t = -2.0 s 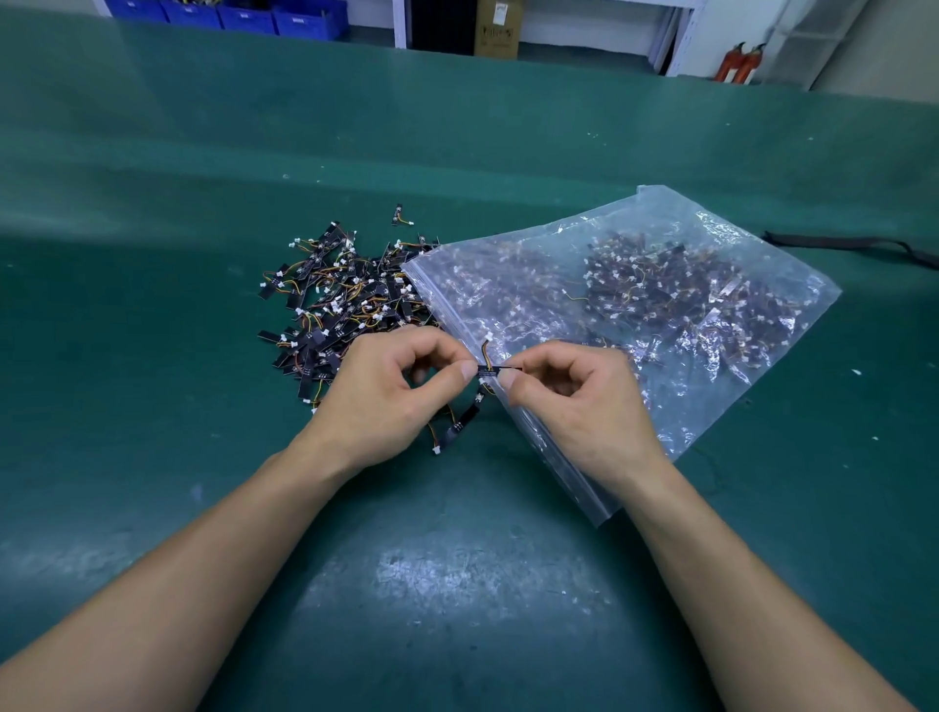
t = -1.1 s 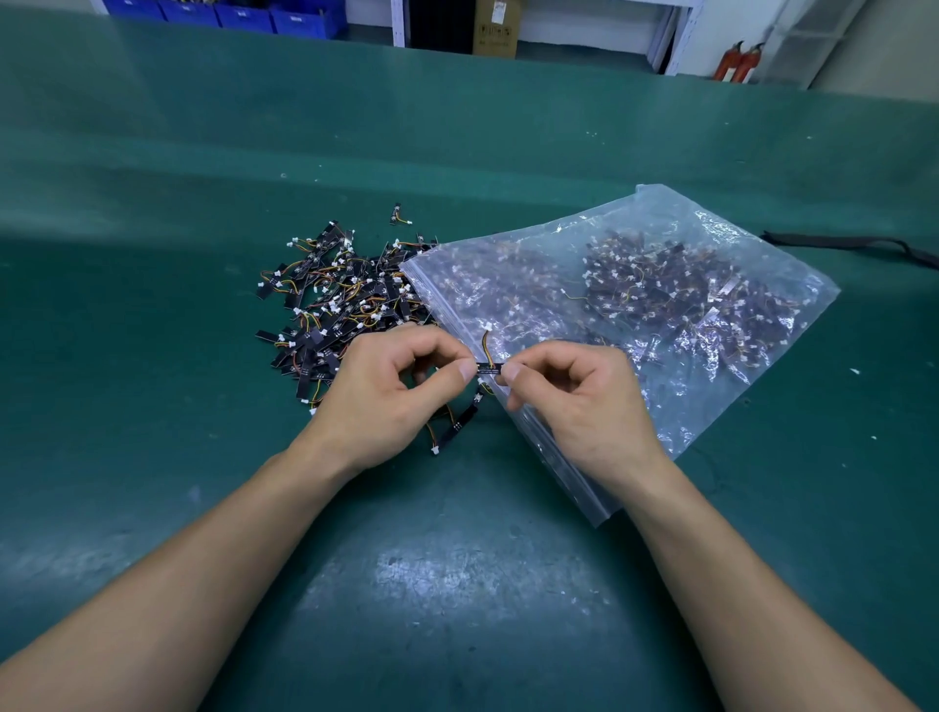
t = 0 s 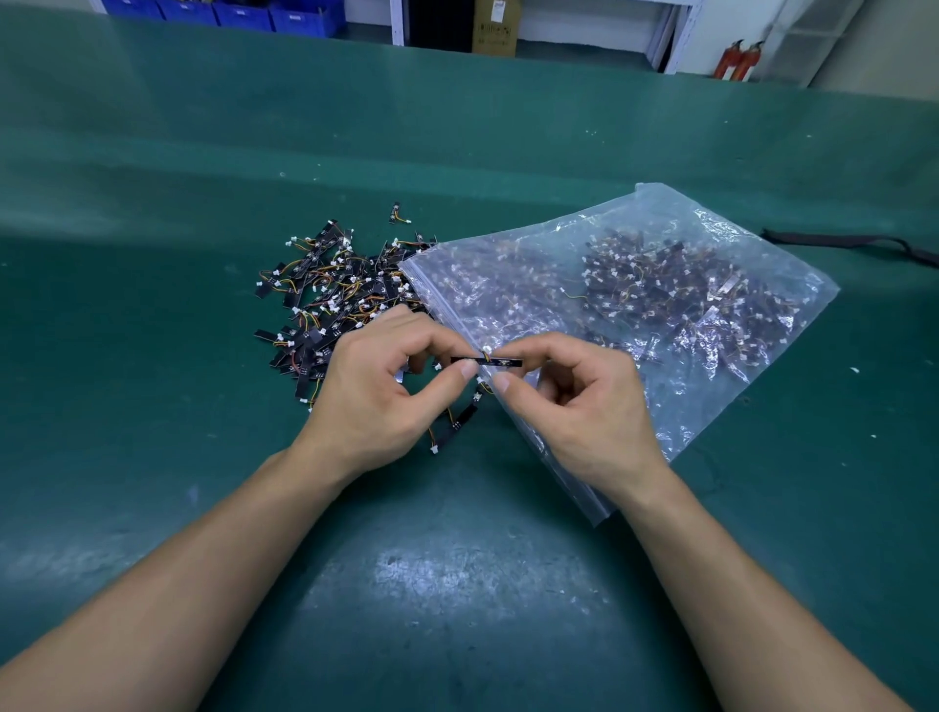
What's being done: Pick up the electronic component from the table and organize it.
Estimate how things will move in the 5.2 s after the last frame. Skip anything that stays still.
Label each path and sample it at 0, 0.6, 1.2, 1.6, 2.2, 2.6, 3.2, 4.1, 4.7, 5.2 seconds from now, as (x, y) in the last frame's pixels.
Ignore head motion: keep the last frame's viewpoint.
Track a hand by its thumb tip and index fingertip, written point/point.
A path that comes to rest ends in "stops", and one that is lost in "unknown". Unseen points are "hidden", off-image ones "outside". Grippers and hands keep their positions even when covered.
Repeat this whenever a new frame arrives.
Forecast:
right hand: (498, 376)/(495, 357) (498, 365)/(494, 362) (496, 367)/(497, 360) (497, 372)/(494, 368) (498, 372)/(492, 378) (494, 377)/(493, 373) (497, 375)/(491, 379) (498, 374)/(494, 386) stops

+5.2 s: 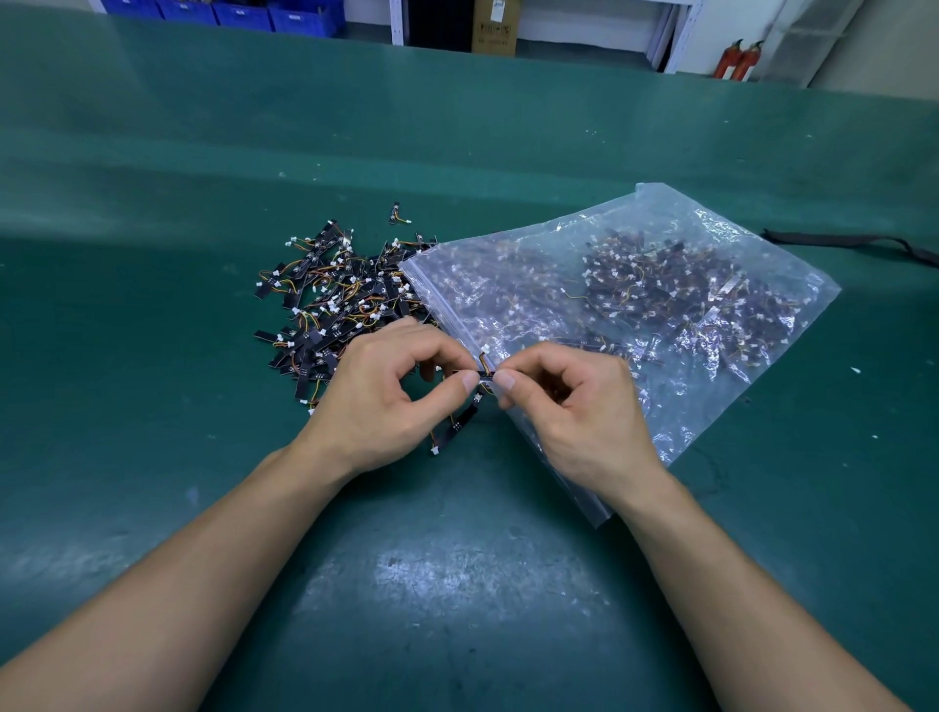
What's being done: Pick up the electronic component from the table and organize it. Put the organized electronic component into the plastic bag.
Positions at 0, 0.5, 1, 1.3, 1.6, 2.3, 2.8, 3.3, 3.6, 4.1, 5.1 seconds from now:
black strip component with wire: (486, 376) (486, 374) (483, 377) (484, 377) (486, 372) (476, 358) hidden hidden hidden hidden hidden
black strip component with wire: hidden hidden hidden hidden hidden hidden hidden hidden hidden (401, 369) (512, 365)
clear plastic zip bag of components: (622, 314) (622, 314) (622, 314) (622, 314) (622, 314) (622, 314) (653, 315) (654, 313) (635, 316) (622, 316) (622, 316)
left hand: (469, 370)/(468, 377) (467, 369)/(464, 379) (466, 373)/(463, 384) (466, 373)/(465, 382) (468, 372)/(468, 378) (457, 359)/(456, 364) (561, 326)/(545, 333) (556, 315)/(548, 334) (435, 330)/(438, 310) (405, 347)/(405, 343) (473, 358)/(464, 360)
right hand: (499, 371)/(496, 388) (497, 373)/(494, 388) (496, 375)/(494, 391) (494, 378)/(492, 389) (497, 374)/(494, 386) (515, 387)/(519, 366) (578, 321)/(577, 308) (576, 322)/(574, 305) (524, 363)/(526, 354) (507, 377)/(507, 374) (522, 336)/(528, 362)

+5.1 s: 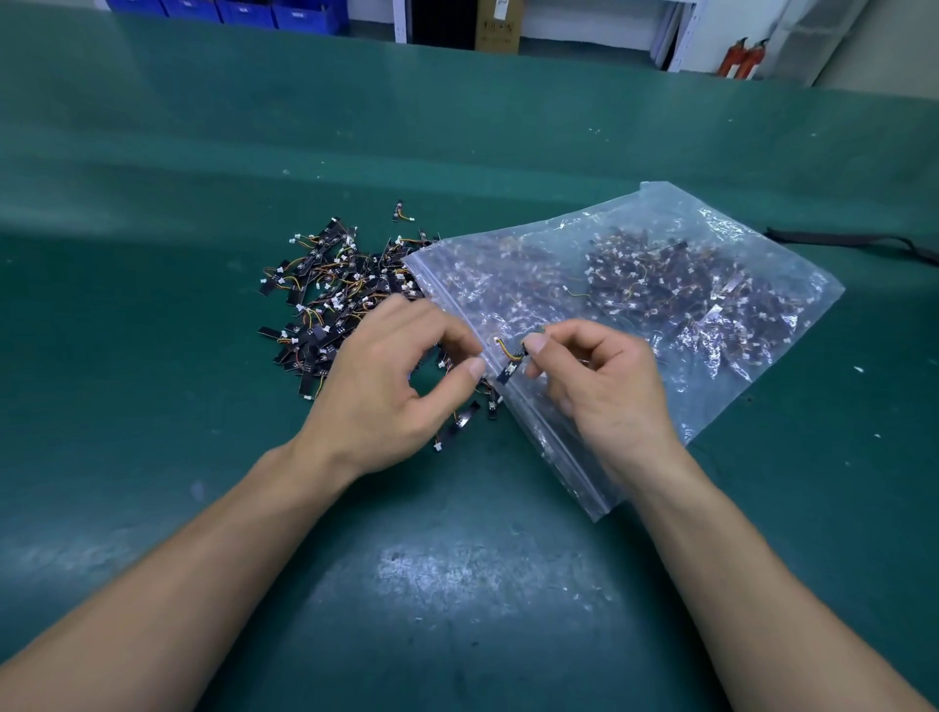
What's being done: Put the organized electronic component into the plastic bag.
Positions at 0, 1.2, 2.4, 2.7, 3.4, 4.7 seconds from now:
black strip component with wire: (515, 363) (496, 364) (493, 361) (493, 359) (493, 360) (489, 370)
left hand: (477, 355)/(467, 357) (481, 368)/(476, 377) (475, 363)/(475, 369) (471, 357)/(471, 368) (476, 361)/(476, 359) (475, 366)/(471, 380)
right hand: (525, 334)/(531, 360) (507, 363)/(504, 369) (506, 360)/(503, 377) (501, 367)/(500, 366) (502, 367)/(500, 366) (502, 367)/(498, 383)

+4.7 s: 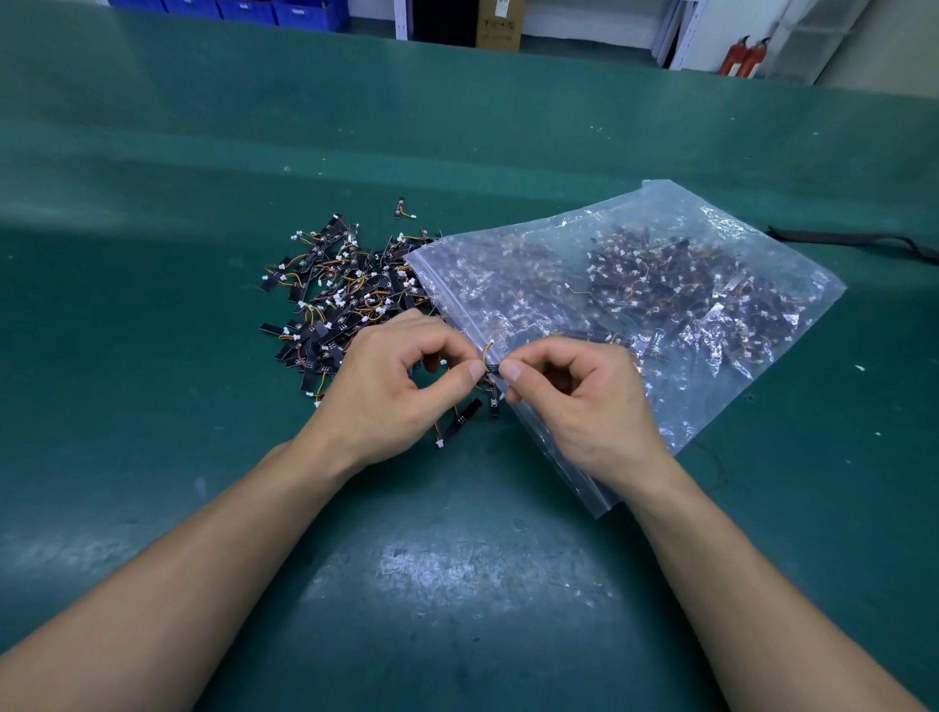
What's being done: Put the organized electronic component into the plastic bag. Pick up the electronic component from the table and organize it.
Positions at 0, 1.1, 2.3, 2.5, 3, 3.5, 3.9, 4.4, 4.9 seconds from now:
black strip component with wire: hidden hidden hidden hidden hidden hidden hidden (445, 331) (500, 358)
clear plastic zip bag of components: (628, 311) (628, 311) (650, 311) (656, 306) (645, 309) (630, 312) stops
left hand: (477, 363)/(473, 377) (473, 356)/(470, 363) (545, 319)/(536, 333) (578, 291)/(582, 315) (534, 311)/(528, 332) (417, 342)/(411, 313) (416, 339)/(405, 323) (445, 326)/(437, 327) (480, 345)/(472, 333)
right hand: (505, 364)/(500, 380) (505, 365)/(502, 360) (572, 334)/(566, 311) (596, 318)/(594, 289) (565, 333)/(564, 309) (511, 396)/(508, 377) (509, 390)/(510, 377) (511, 364)/(509, 359) (511, 358)/(514, 367)

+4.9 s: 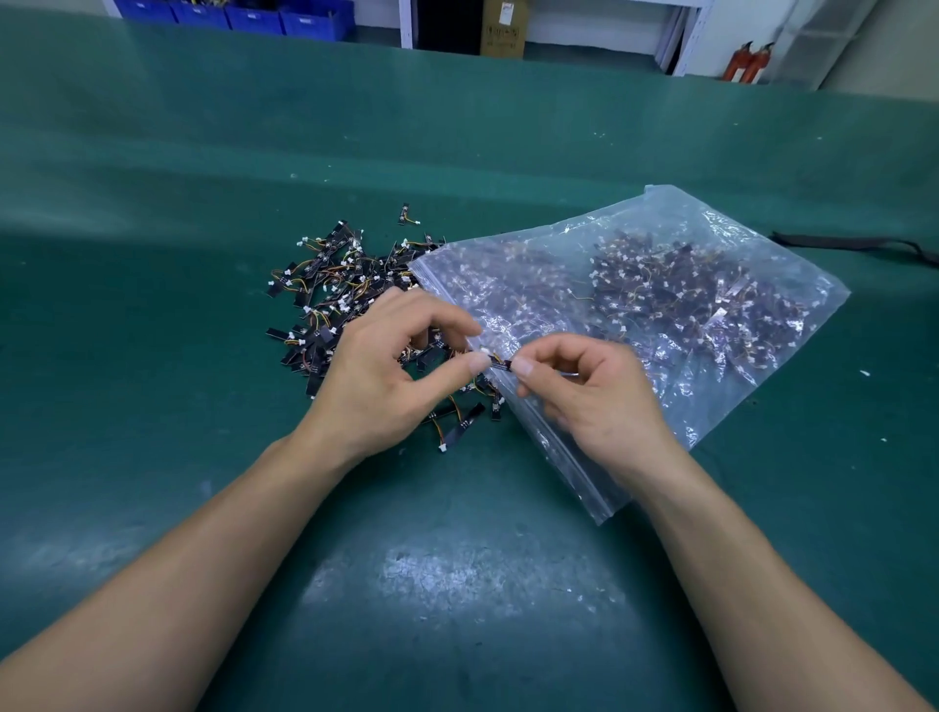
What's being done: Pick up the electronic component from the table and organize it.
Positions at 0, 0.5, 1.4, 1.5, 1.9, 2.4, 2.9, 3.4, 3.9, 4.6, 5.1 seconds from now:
black strip component with wire: (503, 363) (490, 386) (498, 366) stops
left hand: (483, 349)/(475, 338) (494, 364)/(493, 366) (489, 366)/(492, 367) (489, 362)/(490, 369) (487, 364)/(490, 371) (481, 362)/(480, 374) (481, 358)/(481, 373) (483, 368)/(482, 374) (484, 372)/(482, 380) (479, 367)/(476, 377) (477, 363)/(473, 377)
right hand: (514, 362)/(517, 371) (490, 393)/(492, 401) (508, 366)/(501, 382) (505, 369)/(501, 384) (510, 365)/(504, 383) (513, 358)/(509, 385) (510, 361)/(502, 380) stops

